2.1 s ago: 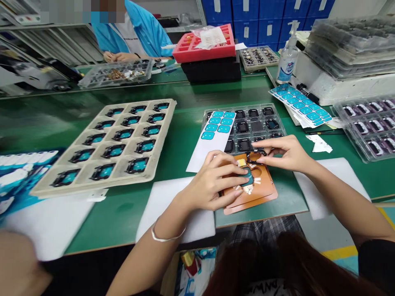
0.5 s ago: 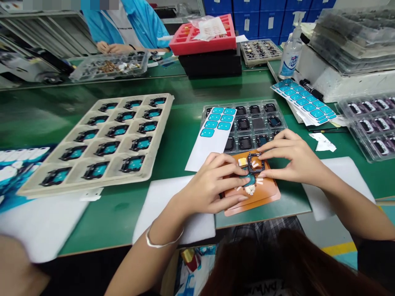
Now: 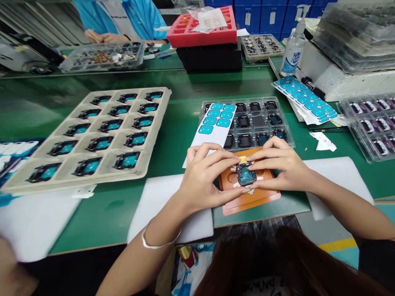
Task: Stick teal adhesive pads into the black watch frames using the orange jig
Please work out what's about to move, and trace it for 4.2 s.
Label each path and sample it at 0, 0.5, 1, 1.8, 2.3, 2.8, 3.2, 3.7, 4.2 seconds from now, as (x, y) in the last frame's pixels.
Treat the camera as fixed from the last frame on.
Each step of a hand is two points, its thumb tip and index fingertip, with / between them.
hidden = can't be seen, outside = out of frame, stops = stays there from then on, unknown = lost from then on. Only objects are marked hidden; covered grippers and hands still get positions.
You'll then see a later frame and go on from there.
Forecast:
white sheet of teal pads: (209, 132) (209, 132) (217, 133) (217, 132) (213, 130) (216, 131) (211, 136) (207, 136) (207, 136)
black watch frame: (246, 174) (248, 176) (275, 167) (256, 122) stops
black watch frame: (245, 141) (245, 141) (245, 141) (245, 141) (245, 141) (245, 141) (245, 141) (250, 142) (266, 159)
teal adhesive pad: (246, 175) (247, 176) (261, 156) hidden hidden hidden hidden hidden hidden
teal adhesive pad: (206, 129) (206, 129) (208, 129) (208, 129) (203, 127) (198, 128) (193, 130) (251, 186) (248, 182)
left hand: (249, 188)/(242, 163) (250, 189)/(244, 163) (220, 138)/(210, 120) (220, 141)/(218, 129) (216, 140)/(210, 126) (217, 142)/(205, 124) (200, 132)/(190, 125) (246, 185)/(251, 176) (242, 171)/(249, 171)
right hand: (249, 189)/(247, 172) (250, 188)/(249, 171) (269, 168)/(257, 144) (264, 126)/(260, 123) (256, 130)/(252, 125) (261, 130)/(256, 125) (255, 142)/(243, 146) (253, 137)/(251, 133) (261, 142)/(260, 142)

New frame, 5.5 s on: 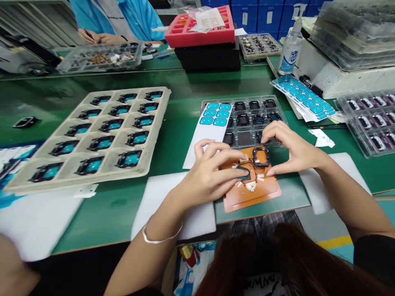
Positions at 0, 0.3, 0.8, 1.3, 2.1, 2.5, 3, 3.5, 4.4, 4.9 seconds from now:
black watch frame: (261, 156) (261, 157) (260, 158) (246, 171) (258, 136) (244, 139) stops
teal adhesive pad: (207, 121) (207, 121) (207, 121) (207, 121) (206, 121) (203, 120) (201, 121) (200, 121) (201, 122) (199, 126)
left hand: (239, 174)/(247, 175) (243, 186)/(251, 176) (248, 192)/(247, 172) (246, 184)/(242, 159) (213, 131)/(206, 121) (212, 134)/(209, 120) (206, 135)/(207, 122) (205, 136)/(207, 123) (206, 137)/(207, 125) (203, 141)/(209, 129)
right hand: (264, 177)/(262, 148) (264, 174)/(262, 154) (265, 169)/(261, 159) (252, 183)/(253, 174) (257, 148)/(260, 135) (255, 139)/(250, 140) stops

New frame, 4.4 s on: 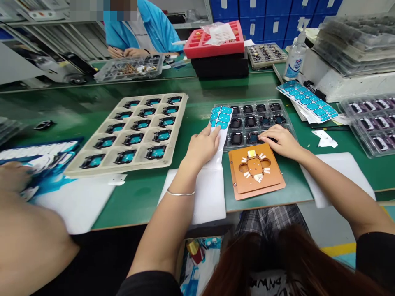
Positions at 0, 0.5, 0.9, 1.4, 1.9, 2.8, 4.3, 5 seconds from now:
black watch frame: (236, 138) (236, 138) (236, 138) (236, 138) (236, 138) (236, 138) (240, 136) (261, 156)
teal adhesive pad: (214, 123) (213, 126) (214, 126) (212, 126) (212, 127) (213, 130) (250, 165) (256, 165)
left hand: (218, 136)/(219, 126) (215, 140)/(220, 129) (213, 141)/(218, 130) (212, 140)/(215, 129) (214, 139)/(217, 131) (216, 133)/(211, 128) (245, 170)/(253, 171) (251, 180)/(257, 172)
right hand: (261, 138)/(257, 142) (261, 138)/(257, 141) (261, 139)/(257, 142) (261, 139)/(257, 143) (261, 139)/(257, 143) (262, 139)/(257, 142) (241, 140)/(239, 135) (263, 159)/(263, 151)

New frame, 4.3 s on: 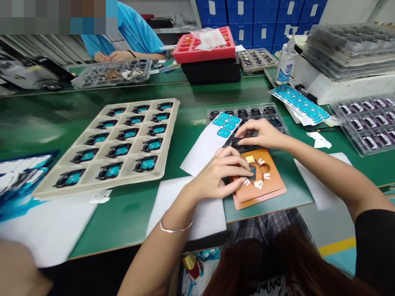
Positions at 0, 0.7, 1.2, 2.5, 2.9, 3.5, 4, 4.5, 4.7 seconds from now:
black watch frame: (236, 141) (260, 161) (260, 162) (253, 171) (254, 169) (256, 167) (254, 166) (255, 171) (252, 169)
left hand: (245, 177)/(253, 178) (251, 187)/(257, 179) (250, 183)/(254, 175) (252, 182)/(247, 166) (258, 182)/(255, 159) (257, 176)/(254, 153) (254, 174)/(261, 171) (259, 186)/(257, 163) (258, 184)/(253, 159)
right hand: (238, 146)/(235, 141) (262, 165)/(262, 157) (265, 173)/(258, 163) (258, 181)/(256, 176) (257, 182)/(252, 165) (261, 184)/(253, 159) (260, 184)/(253, 158) (267, 183)/(252, 164) (264, 177)/(244, 160)

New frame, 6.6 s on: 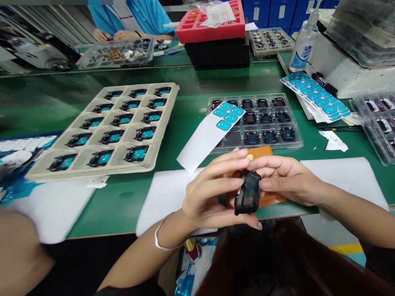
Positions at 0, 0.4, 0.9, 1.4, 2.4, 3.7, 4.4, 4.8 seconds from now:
black watch frame: (248, 192) (246, 187) (251, 189) (253, 190) (254, 194) (252, 199) (254, 200) (251, 195)
teal adhesive pad: (249, 193) hidden hidden hidden (255, 195) (253, 199) (255, 200) (252, 194)
left hand: (261, 229)/(251, 191) (254, 204)/(245, 191) (253, 201)/(245, 205) (249, 195)/(240, 206) (258, 203)/(244, 206) (252, 217)/(243, 207) unknown
right hand: (260, 186)/(243, 169) (254, 186)/(236, 176) (257, 179)/(233, 172) (258, 178)/(239, 164) (260, 177)/(241, 168) (257, 182)/(240, 174) (252, 189)/(241, 178) (256, 184)/(247, 187)

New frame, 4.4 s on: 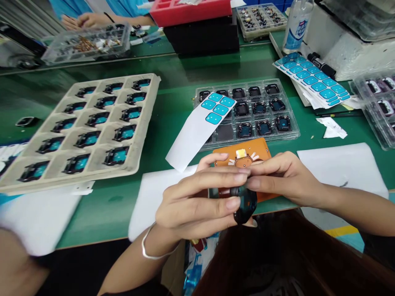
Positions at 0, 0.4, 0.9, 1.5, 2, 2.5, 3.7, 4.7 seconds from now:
black watch frame: (243, 203) (240, 196) (242, 197) (246, 201) (246, 205) (248, 201) (235, 185) (237, 184)
teal adhesive pad: (244, 202) (242, 196) (243, 196) (247, 200) (248, 206) hidden (235, 185) (237, 185)
right hand: (242, 189)/(226, 179) (246, 184)/(236, 187) (243, 182)/(239, 193) (242, 189)/(232, 182) (241, 194)/(228, 186) (238, 213)/(231, 194) (252, 191)/(237, 173) (255, 200)/(241, 185)

